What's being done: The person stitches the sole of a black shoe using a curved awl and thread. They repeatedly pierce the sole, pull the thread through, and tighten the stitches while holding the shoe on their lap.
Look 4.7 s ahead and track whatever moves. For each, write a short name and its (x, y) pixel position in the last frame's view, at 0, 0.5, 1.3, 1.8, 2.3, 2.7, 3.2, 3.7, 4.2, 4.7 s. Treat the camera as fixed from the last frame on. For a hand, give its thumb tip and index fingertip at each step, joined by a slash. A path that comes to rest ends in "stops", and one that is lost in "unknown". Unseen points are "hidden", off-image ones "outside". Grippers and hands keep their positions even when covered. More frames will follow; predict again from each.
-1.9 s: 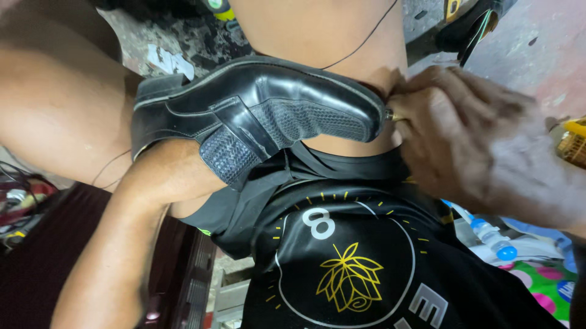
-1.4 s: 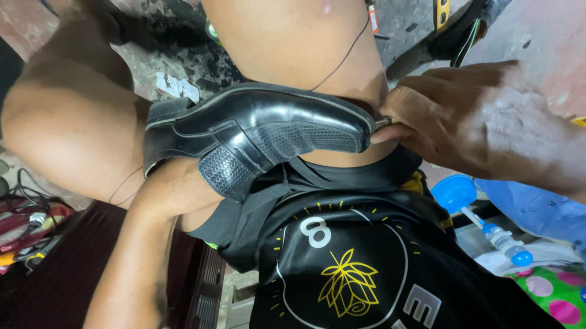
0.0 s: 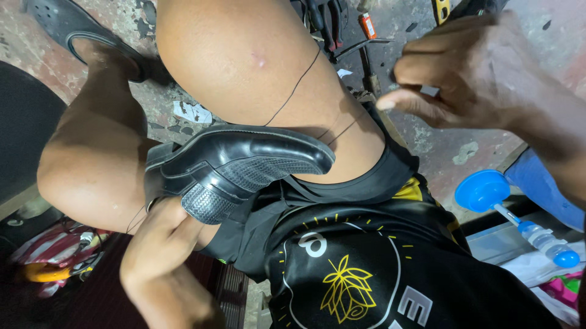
black leather loafer: (240, 159) (227, 168) (282, 167) (282, 167) (282, 167) (220, 160) (220, 165) (217, 167) (214, 171) (245, 159)
wooden-handled stitching awl: hidden hidden (352, 154) (327, 163) (393, 130) (454, 100) hidden hidden hidden (360, 143)
black thread: (346, 130) (342, 133) (288, 80) (186, 201) (293, 156) (381, 142) (344, 140) (334, 172) (343, 176) (251, 185)
right hand: (380, 111)/(427, 87) (371, 151)/(413, 120) (321, 169)/(307, 147) (294, 188)/(274, 167) (353, 183)/(351, 183) (429, 136)/(424, 139) (413, 42)/(425, 38) (443, 56)/(446, 21) (359, 166)/(339, 132) (335, 182)/(324, 123)

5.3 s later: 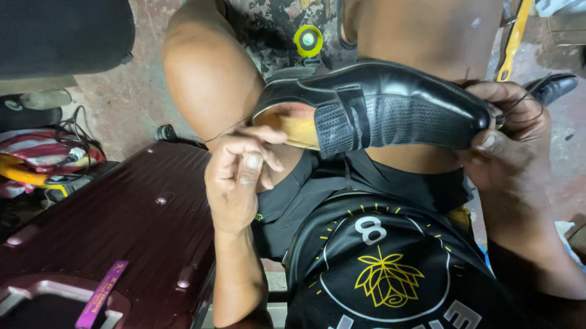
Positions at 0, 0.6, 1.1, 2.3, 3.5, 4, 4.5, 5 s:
black leather loafer: (371, 110) (377, 108) (381, 109) (327, 124) (340, 122) (287, 137) (289, 131) (302, 133)
wooden-handled stitching awl: (499, 119) (506, 114) (507, 113) (456, 134) (455, 137) (419, 169) (388, 149) (398, 146)
black thread: (227, 131) (235, 128) (235, 129) (186, 147) (201, 146) (154, 150) (143, 146) (166, 148)
left hand: (267, 151)/(270, 145) (287, 149)/(289, 144) (299, 158)/(298, 144) (135, 160)/(131, 167) (281, 161)/(271, 157) (249, 150)/(227, 164) (235, 145)/(226, 155) (259, 158)/(263, 150)
right hand: (482, 138)/(474, 101) (495, 135)/(481, 102) (494, 137)/(488, 97) (416, 158)/(422, 119) (424, 163)/(432, 125) (389, 195)/(397, 113) (349, 186)/(370, 111) (360, 168)/(372, 121)

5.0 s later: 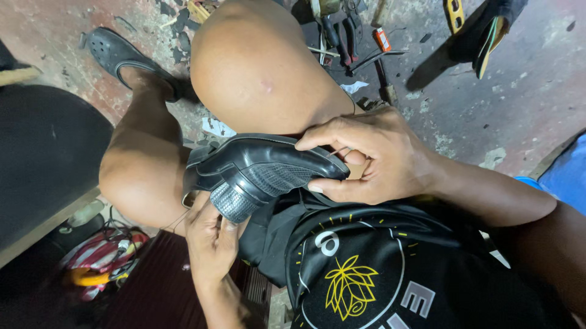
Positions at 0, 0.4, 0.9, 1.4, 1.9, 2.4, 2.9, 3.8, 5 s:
black leather loafer: (261, 172) (267, 169) (266, 170) (249, 169) (253, 164) (279, 151) (268, 164) (236, 184) (213, 188)
wooden-handled stitching awl: (341, 153) (357, 137) (370, 132) (371, 97) (370, 128) (340, 144) (297, 165) hidden (239, 157)
black thread: (174, 222) (180, 229) (181, 217) (181, 216) (197, 212) stops
left hand: (236, 209)/(240, 198) (238, 214)/(223, 234) (238, 232)/(220, 219) (353, 177)/(315, 130) (302, 196)/(297, 171) (258, 193)/(229, 173) (249, 143)/(254, 115) (247, 200)/(203, 149) (212, 196)/(184, 161)
right hand: (318, 186)/(304, 143) (322, 173)/(312, 135) (346, 173)/(338, 142) (353, 113)/(359, 130) (322, 144)/(357, 128) (348, 98)/(361, 102) (269, 205)/(239, 150) (270, 190)/(212, 143) (259, 152)/(240, 153)

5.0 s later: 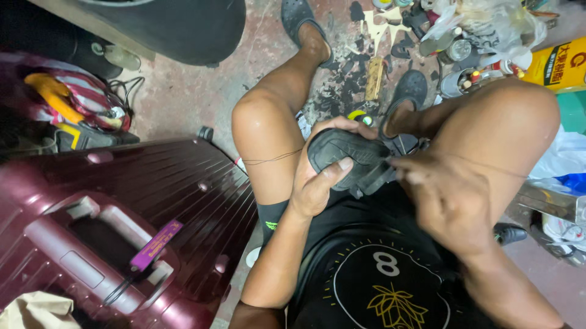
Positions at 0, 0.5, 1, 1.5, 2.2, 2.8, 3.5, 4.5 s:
black leather loafer: (350, 160) (354, 161) (367, 162) (383, 159) (394, 160) (330, 108) (302, 124) (376, 116)
wooden-handled stitching awl: (392, 162) (405, 187) (427, 184) (442, 181) hidden hidden hidden hidden
left hand: (346, 164)/(352, 126) (364, 171)/(370, 136) (373, 170)/(378, 136) (376, 164)/(384, 128) (369, 156)/(378, 124) (309, 95)/(311, 64) (278, 116)/(282, 86) (362, 99)/(360, 65)
right hand: (410, 172)/(400, 161) (380, 175)/(376, 161) (396, 176)/(403, 156) (419, 166)/(423, 151) (475, 171)/(478, 159) (460, 161)/(461, 150) (444, 103)/(463, 100) (546, 137)/(536, 130)

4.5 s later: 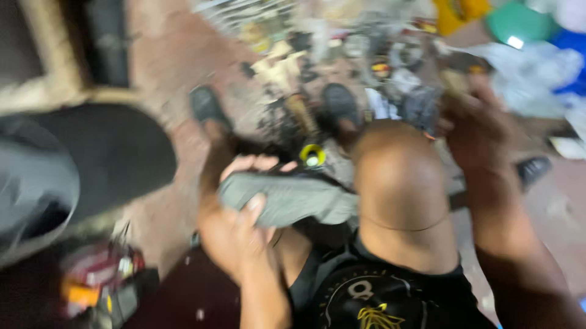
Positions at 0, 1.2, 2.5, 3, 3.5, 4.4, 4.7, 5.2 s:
black leather loafer: (286, 199) (329, 243) (318, 232) (317, 237) (316, 238) (315, 244) (315, 242) (316, 248)
wooden-handled grooving knife: (455, 82) (367, 221) (356, 230) (349, 235) (350, 244) (348, 257) (348, 252) (351, 263)
left hand: (260, 200)/(248, 162) (329, 224)/(308, 189) (306, 205)/(289, 175) (306, 210)/(287, 180) (307, 210)/(284, 180) (309, 224)/(289, 200) stops
right hand: (477, 96)/(467, 89) (358, 227)/(355, 204) (351, 225)/(328, 203) (343, 236)/(325, 211) (345, 244)/(329, 214) (335, 247)/(320, 223) (336, 245)/(320, 219) (338, 250)/(322, 225)

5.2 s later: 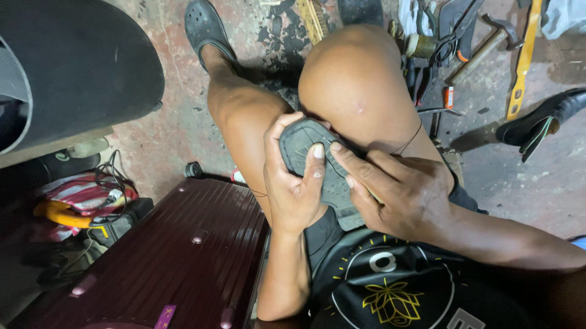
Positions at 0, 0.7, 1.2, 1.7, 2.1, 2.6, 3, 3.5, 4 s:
wooden-handled grooving knife: (368, 189) (360, 181) (374, 174) (369, 185) (366, 179) (372, 176) (370, 170) (361, 150) (372, 182)
right hand: (352, 176)/(338, 146) (344, 167)/(329, 139) (363, 170)/(348, 139) (355, 178)/(341, 145) (348, 170)/(335, 138) (352, 166)/(331, 138) (351, 160)/(328, 136) (361, 151)/(338, 127) (359, 176)/(345, 144)

